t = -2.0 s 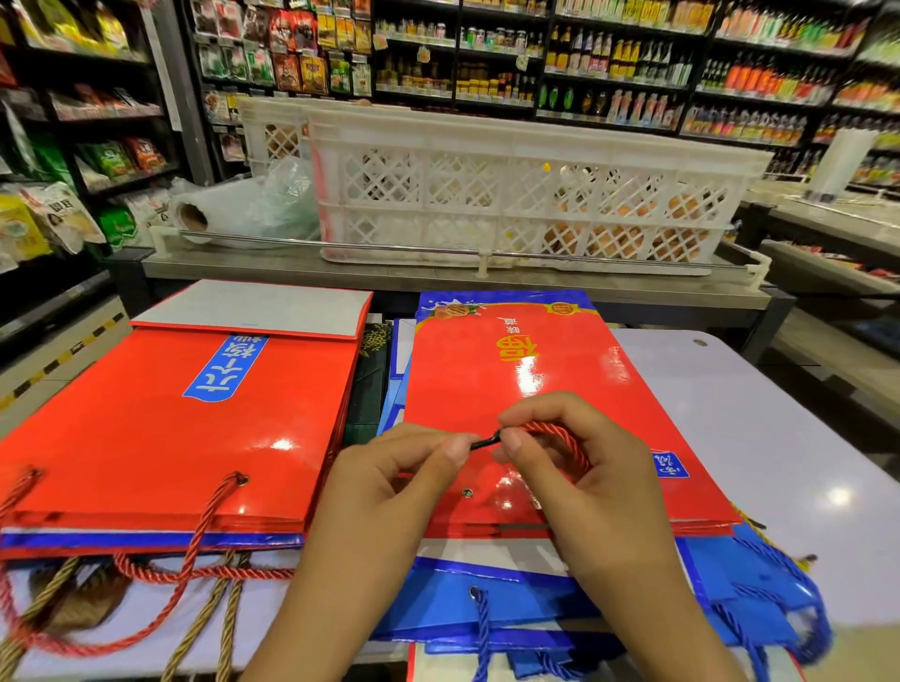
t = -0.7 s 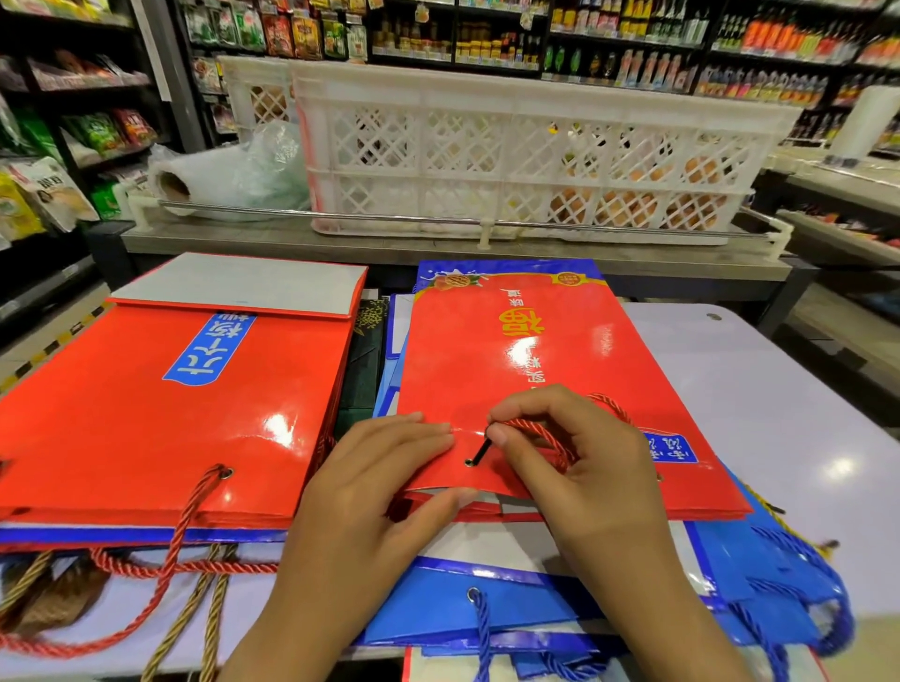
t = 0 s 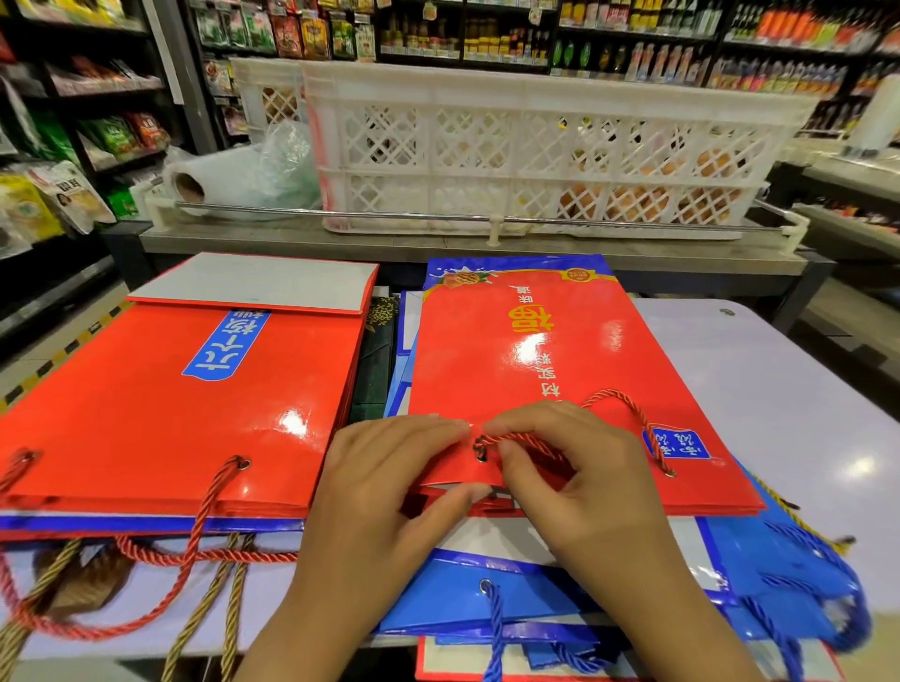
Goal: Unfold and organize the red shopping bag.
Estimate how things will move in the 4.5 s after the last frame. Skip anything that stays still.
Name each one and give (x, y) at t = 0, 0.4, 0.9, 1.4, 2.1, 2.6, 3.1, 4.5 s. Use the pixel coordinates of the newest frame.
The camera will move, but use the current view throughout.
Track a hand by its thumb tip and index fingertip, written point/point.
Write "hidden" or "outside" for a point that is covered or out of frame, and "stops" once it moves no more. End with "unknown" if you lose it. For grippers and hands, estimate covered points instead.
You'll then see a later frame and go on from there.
red paper shopping bag with rope handles: (541, 368) (548, 358) (549, 346) (541, 343) (540, 343) (531, 342) (536, 342) (560, 340)
left hand: (484, 481)/(474, 423) (469, 445)/(477, 417) (482, 397)/(493, 431) (484, 404)/(489, 450) (479, 409)/(488, 453) (503, 420)/(491, 430) (500, 431)/(496, 435) (477, 399)/(498, 389)
right hand: (503, 439)/(478, 431) (560, 422)/(538, 419) (496, 422)/(488, 437) (488, 436)/(494, 451) (501, 458)/(524, 469) (578, 341)/(575, 363) (476, 407)/(482, 430) (601, 457)/(574, 416)

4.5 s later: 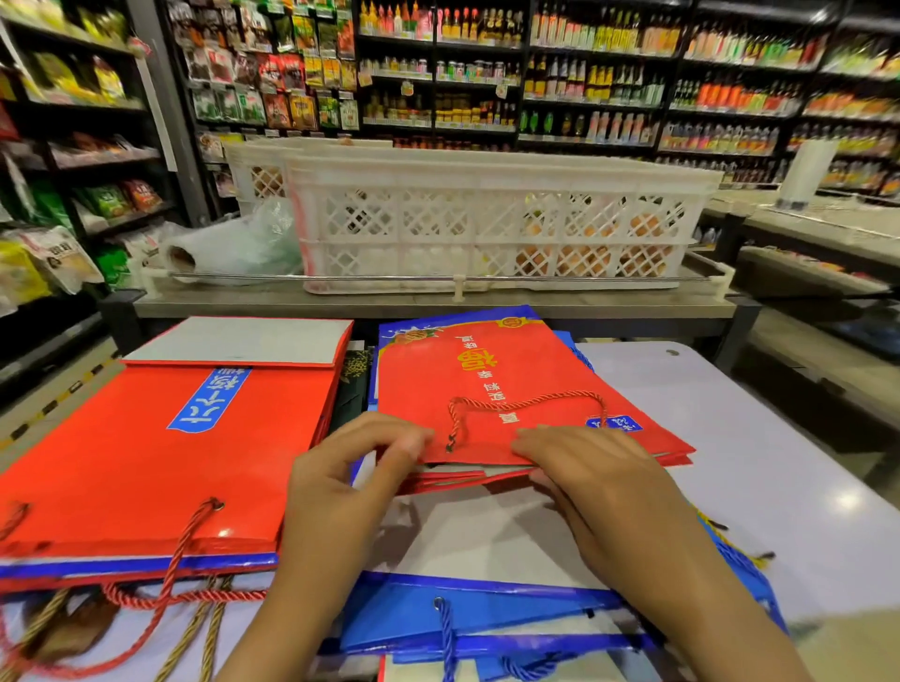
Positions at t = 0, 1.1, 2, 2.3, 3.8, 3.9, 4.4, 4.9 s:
red paper shopping bag with rope handles: (495, 387) (479, 201) (402, 264) (317, 278) (122, 416) (124, 419) (128, 419) (157, 421)
left hand: (422, 439)/(441, 430) (316, 246)/(335, 236) (335, 335)/(291, 260) (257, 326)/(226, 271) (121, 435)/(106, 440) (123, 435)/(102, 439) (163, 440)/(139, 396) (174, 428)/(157, 405)
right hand: (540, 487)/(516, 451) (609, 380)/(621, 323) (552, 353)/(536, 343) (497, 354)/(512, 315) (281, 449)/(310, 410) (279, 451)/(313, 416) (221, 452)/(292, 397) (249, 464)/(285, 411)

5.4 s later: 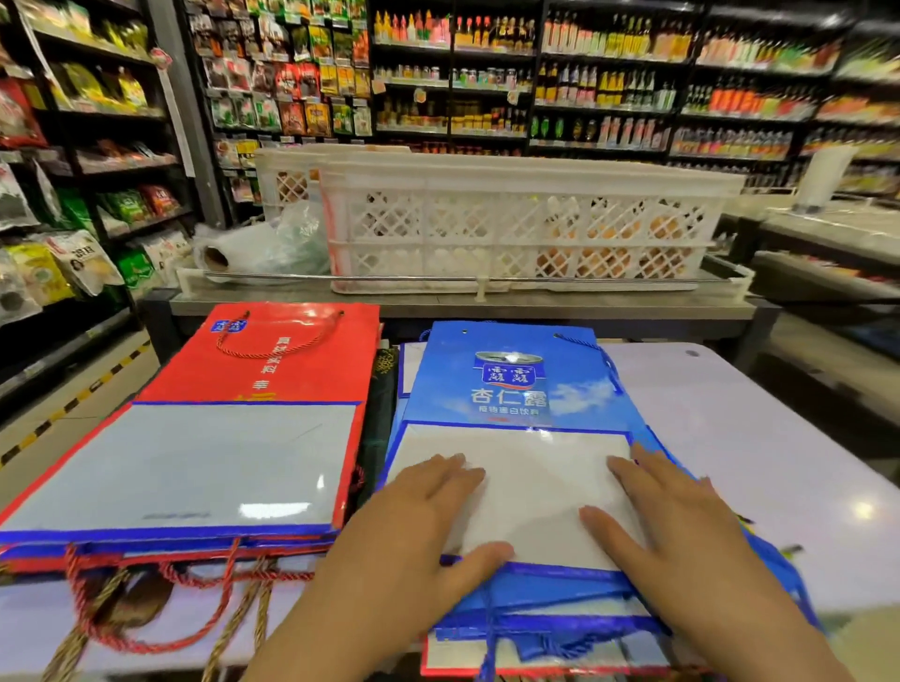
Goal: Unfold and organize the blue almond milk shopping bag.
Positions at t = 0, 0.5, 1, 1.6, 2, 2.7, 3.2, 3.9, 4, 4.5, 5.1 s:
blue almond milk shopping bag: (515, 433) (525, 441) (538, 408) (442, 376) (410, 402) (416, 402) (380, 400) (287, 400) (271, 401) (292, 413) (274, 428)
left hand: (526, 558)/(494, 438) (551, 582)/(538, 529) (583, 490)/(561, 478) (447, 469)/(319, 413) (352, 458)/(329, 451) (310, 429)/(285, 452) (281, 401)/(295, 382) (314, 446)/(336, 452) (317, 448)/(320, 451) (319, 477)/(342, 461) (301, 459)/(304, 510)
right hand: (579, 484)/(602, 431) (632, 484)/(616, 462) (689, 478)/(671, 445) (509, 429)/(501, 419) (516, 455)/(492, 436) (646, 414)/(632, 419) (618, 386)/(599, 396) (632, 488)/(601, 470) (619, 476)/(611, 475) (596, 340)/(568, 333) (480, 354)/(497, 354)

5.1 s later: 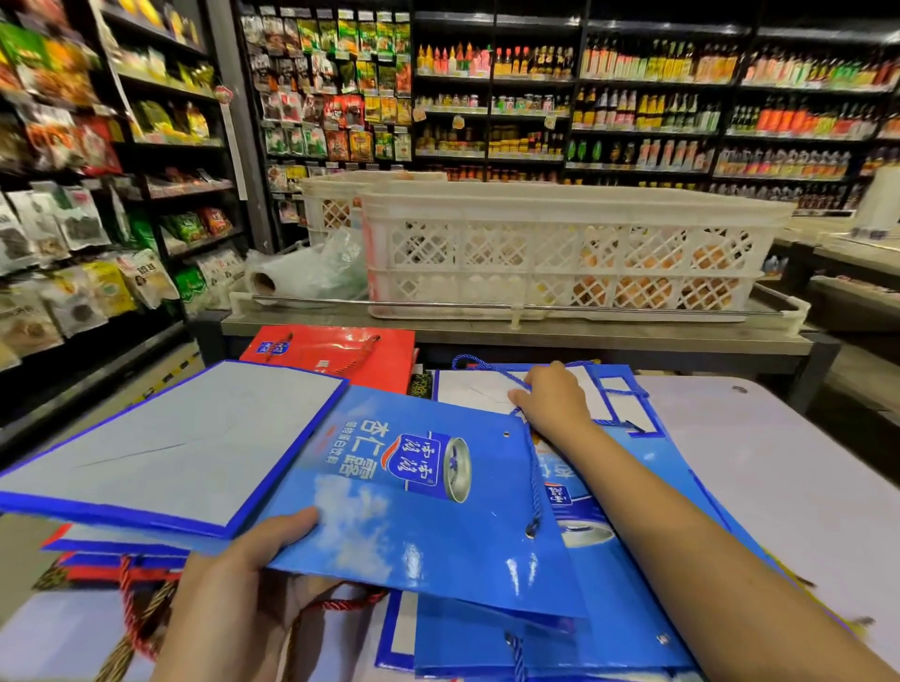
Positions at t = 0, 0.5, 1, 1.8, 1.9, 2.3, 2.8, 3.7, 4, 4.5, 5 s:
blue almond milk shopping bag: (309, 450) (319, 457) (448, 388) (559, 446) (557, 445) (562, 438) (553, 444) (546, 448) (546, 445) (551, 436) (549, 432)
left hand: (336, 490)/(337, 546) (342, 547)/(347, 542) (371, 497)/(384, 485) (480, 469)/(461, 433) (475, 460)/(453, 433) (534, 469)/(536, 443) (512, 534)/(540, 488) (553, 552)/(536, 537) (477, 485)/(500, 504) (529, 455)/(533, 490) (614, 474)/(607, 464)
right hand: (512, 384)/(529, 384) (560, 339)/(542, 343) (595, 358)/(575, 397) (671, 497)/(658, 476) (665, 494)/(655, 474) (672, 466)/(659, 469) (605, 497)/(602, 507) (586, 551)/(580, 557) (591, 534)/(579, 537) (609, 517)/(585, 503) (658, 445)/(653, 452)

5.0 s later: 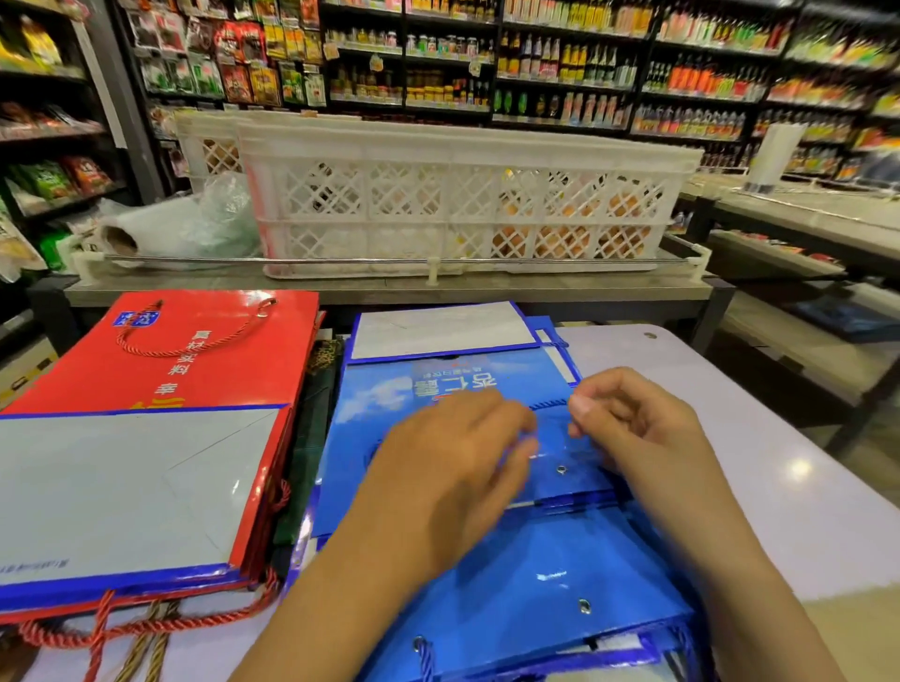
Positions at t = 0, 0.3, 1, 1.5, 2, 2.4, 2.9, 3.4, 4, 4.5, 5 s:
blue almond milk shopping bag: (457, 394) (454, 401) (451, 398) (448, 396) (441, 391) (443, 395) (439, 399) (433, 398) (437, 396) (437, 397) (440, 403)
left hand: (524, 434)/(519, 423) (545, 510)/(528, 480) (532, 500)/(519, 483) (523, 469)/(501, 473) (504, 456)/(504, 446) (522, 470)/(498, 487) (517, 463)/(485, 496) (506, 462)/(492, 491) (507, 471)/(502, 459) (483, 458)/(458, 477) (477, 468)/(457, 481)
right hand: (570, 398)/(565, 406) (574, 431)/(550, 414) (551, 459)/(543, 450) (559, 456)/(533, 459) (543, 463)/(517, 454) (550, 447)/(522, 447) (537, 460)/(513, 454) (536, 458)/(497, 447) (547, 452)/(516, 443) (575, 443)/(538, 434) (555, 448)/(548, 478)

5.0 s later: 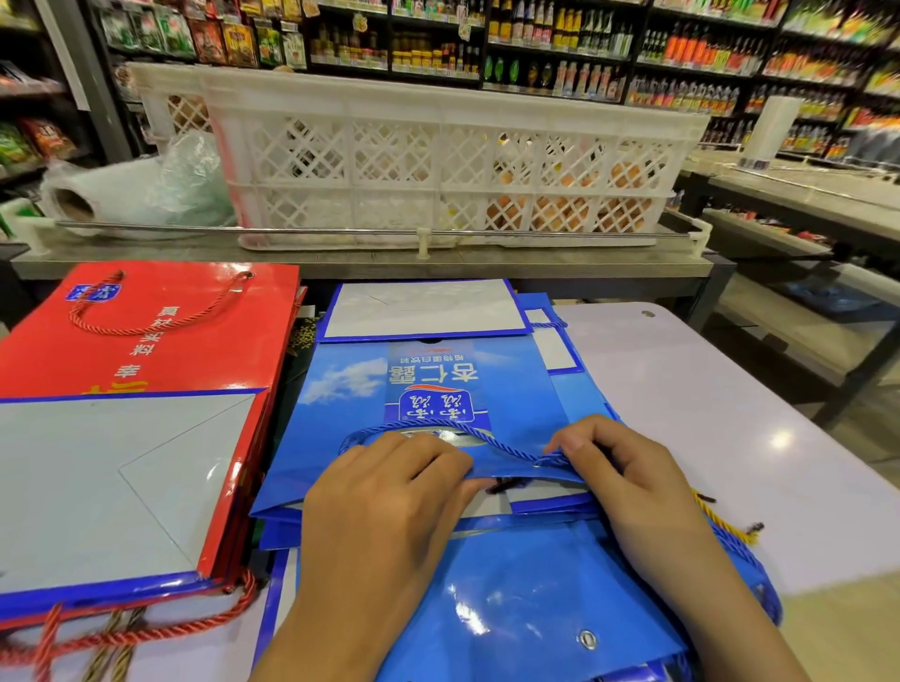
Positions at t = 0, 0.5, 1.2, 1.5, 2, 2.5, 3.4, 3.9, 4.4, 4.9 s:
blue almond milk shopping bag: (433, 387) (443, 386) (451, 363) (424, 371) (424, 283) (469, 345) (458, 387) (452, 390) (446, 392) (443, 388)
left hand: (475, 458)/(453, 471) (484, 463)/(468, 471) (506, 366)/(484, 413) (588, 348)/(532, 331) (422, 19)/(423, 56) (317, 316)/(345, 312) (383, 454)/(445, 399) (404, 518)/(453, 484) (437, 461)/(422, 482) (494, 450)/(495, 465)
right hand: (559, 435)/(550, 466) (614, 409)/(574, 443) (615, 410)/(604, 381) (593, 432)/(599, 415) (571, 401)/(546, 405) (601, 408)/(580, 402) (600, 427)/(577, 418) (580, 430)/(557, 419) (560, 487)/(503, 463) (527, 526)/(501, 507)

